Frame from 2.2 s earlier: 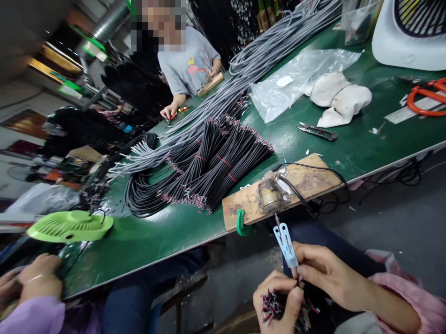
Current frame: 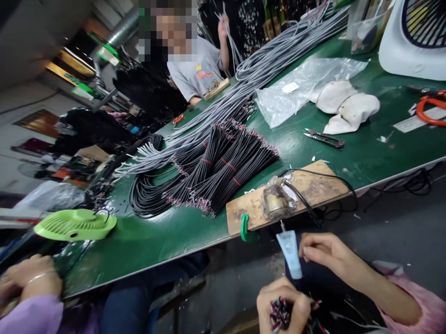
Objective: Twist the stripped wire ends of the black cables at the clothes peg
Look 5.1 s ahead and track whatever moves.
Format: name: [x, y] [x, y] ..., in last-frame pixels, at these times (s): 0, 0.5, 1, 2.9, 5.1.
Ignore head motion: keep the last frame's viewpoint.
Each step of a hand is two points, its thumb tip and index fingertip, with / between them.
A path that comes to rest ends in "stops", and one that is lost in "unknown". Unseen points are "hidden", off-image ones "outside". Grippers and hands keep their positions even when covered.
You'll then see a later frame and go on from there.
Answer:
right hand: [301, 250]/[300, 261] [302, 273]/[306, 288] [303, 280]/[302, 289] [297, 276]/[302, 290] [307, 280]/[299, 282]

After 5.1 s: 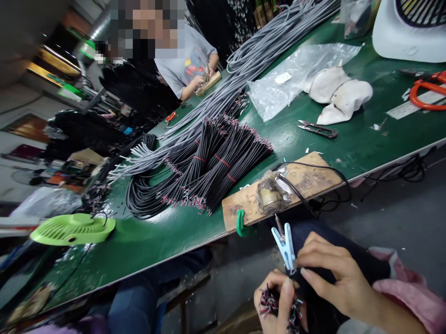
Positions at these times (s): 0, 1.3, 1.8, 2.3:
bunch of black cables with stripped ends: [273, 303] hidden hidden [286, 301]
right hand: [302, 271]/[294, 273] [281, 227]/[270, 248] [290, 220]/[281, 257] [290, 284]/[290, 286]

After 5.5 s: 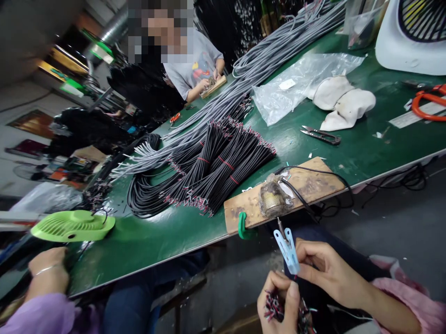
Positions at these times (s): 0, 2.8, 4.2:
right hand: [292, 266]/[300, 277] [300, 269]/[303, 283] [298, 277]/[299, 291]

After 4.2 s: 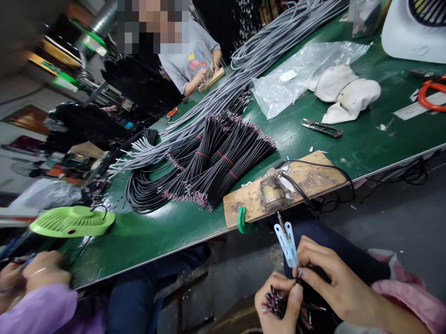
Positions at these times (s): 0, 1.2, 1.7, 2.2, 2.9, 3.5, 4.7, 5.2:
bunch of black cables with stripped ends: [277, 302] [268, 296] [270, 302] [274, 295] [279, 296] [274, 298] stops
left hand: [297, 286]/[299, 296] [287, 286]/[292, 289] [296, 284]/[293, 284] [296, 279]/[296, 284] [295, 284]/[297, 297] [292, 278]/[294, 292] [291, 281]/[295, 290] [294, 281]/[297, 290]
right hand: [298, 270]/[299, 284] [293, 276]/[299, 283] [288, 227]/[274, 244] [299, 221]/[289, 243] [308, 277]/[301, 286] [289, 268]/[305, 278] [295, 272]/[296, 283] [295, 271]/[295, 277]

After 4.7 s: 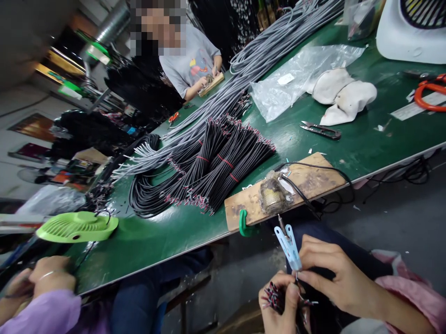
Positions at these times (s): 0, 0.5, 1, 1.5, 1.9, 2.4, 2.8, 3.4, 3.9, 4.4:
right hand: [296, 274]/[298, 286] [297, 274]/[297, 280] [299, 270]/[295, 280] [296, 274]/[288, 283] [299, 270]/[295, 284] [296, 267]/[289, 263] [298, 268]/[291, 271] [302, 269]/[293, 270] [291, 268]/[306, 284] [293, 266]/[298, 279]

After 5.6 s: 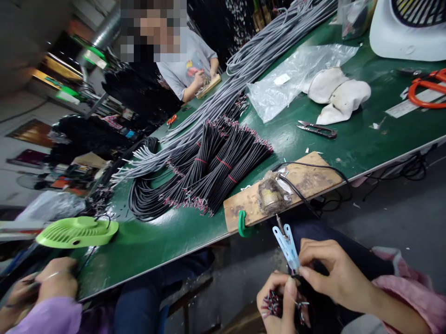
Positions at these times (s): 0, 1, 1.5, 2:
bunch of black cables with stripped ends: [276, 304] [283, 297] [286, 293] [289, 295]
right hand: [297, 273]/[298, 281] [287, 227]/[277, 251] [296, 262]/[295, 266] [301, 285]/[305, 291]

